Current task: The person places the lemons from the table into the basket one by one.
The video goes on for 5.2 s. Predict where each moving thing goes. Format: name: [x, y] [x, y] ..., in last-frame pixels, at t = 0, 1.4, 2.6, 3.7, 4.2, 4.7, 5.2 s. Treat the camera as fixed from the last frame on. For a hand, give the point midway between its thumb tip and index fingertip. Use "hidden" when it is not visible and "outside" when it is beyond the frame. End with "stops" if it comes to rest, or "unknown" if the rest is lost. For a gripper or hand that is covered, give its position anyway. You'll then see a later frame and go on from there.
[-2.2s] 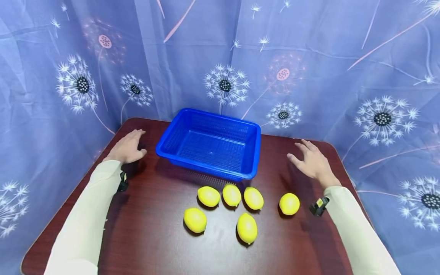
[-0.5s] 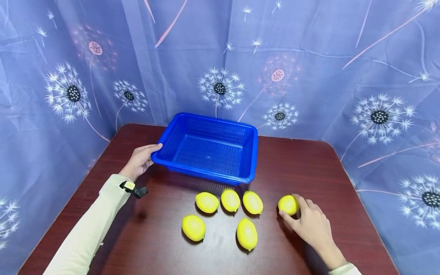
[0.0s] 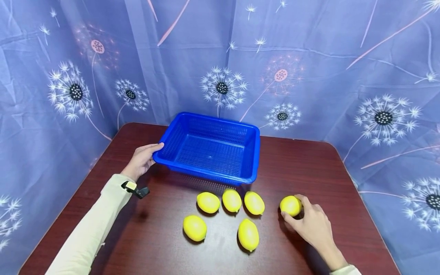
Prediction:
yellow lemon: [290, 206] [254, 136] [233, 144] [238, 154] stops
right hand: [291, 205] [255, 136] [232, 144] [256, 147] [270, 184] [257, 199] [253, 201]

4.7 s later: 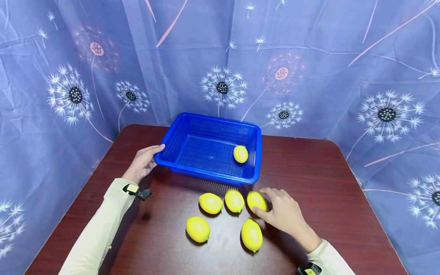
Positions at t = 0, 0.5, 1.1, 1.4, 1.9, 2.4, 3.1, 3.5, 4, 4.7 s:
yellow lemon: [257, 202] [257, 202] [260, 203] [262, 202] [258, 167] [239, 138] [221, 137] [222, 140] [219, 145] [219, 145]
right hand: [259, 200] [255, 202] [258, 203] [260, 201] [257, 167] [238, 138] [222, 137] [222, 140] [224, 133] [260, 167]

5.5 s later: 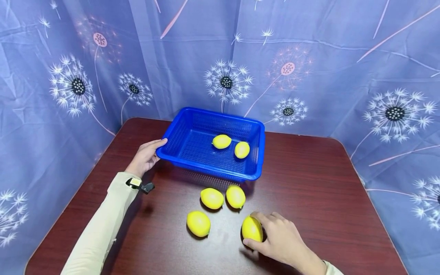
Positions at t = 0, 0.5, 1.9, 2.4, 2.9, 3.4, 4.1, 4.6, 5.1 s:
yellow lemon: [252, 231] [252, 231] [243, 150] [226, 142] [220, 148] [224, 154] stops
right hand: [250, 228] [250, 231] [241, 151] [226, 144] [221, 150] [223, 151] [243, 147] [248, 186] [239, 196]

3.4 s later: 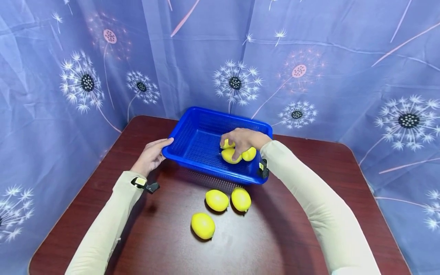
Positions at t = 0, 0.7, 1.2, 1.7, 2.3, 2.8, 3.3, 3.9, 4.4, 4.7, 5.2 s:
yellow lemon: [241, 199] [241, 199] [241, 199] [241, 199] [242, 200] [243, 202] [246, 197] [242, 159] [230, 137] [222, 130] [212, 130]
right hand: [229, 152] [251, 150] [255, 189] [245, 199] [241, 200] [241, 202] [244, 197] [242, 158] [230, 136] [221, 130] [212, 130]

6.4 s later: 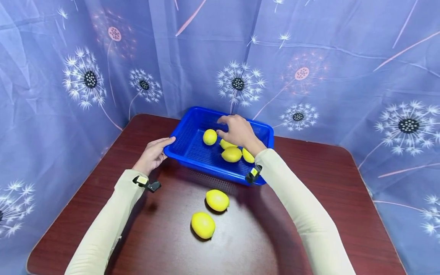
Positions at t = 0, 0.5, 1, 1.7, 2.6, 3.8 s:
yellow lemon: [217, 200] [217, 200] [217, 200] [217, 200] [220, 200] [233, 159]
right hand: [219, 128] [224, 157] [224, 195] [216, 200] [219, 200] [233, 160]

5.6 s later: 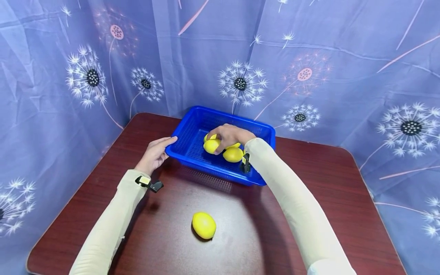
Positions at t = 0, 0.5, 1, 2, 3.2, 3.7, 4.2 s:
yellow lemon: [204, 225] [204, 225] [204, 225] [204, 224] [205, 224] [206, 216] [209, 188]
right hand: [213, 146] [214, 145] [224, 147] [204, 221] [204, 226] [207, 218] [211, 190]

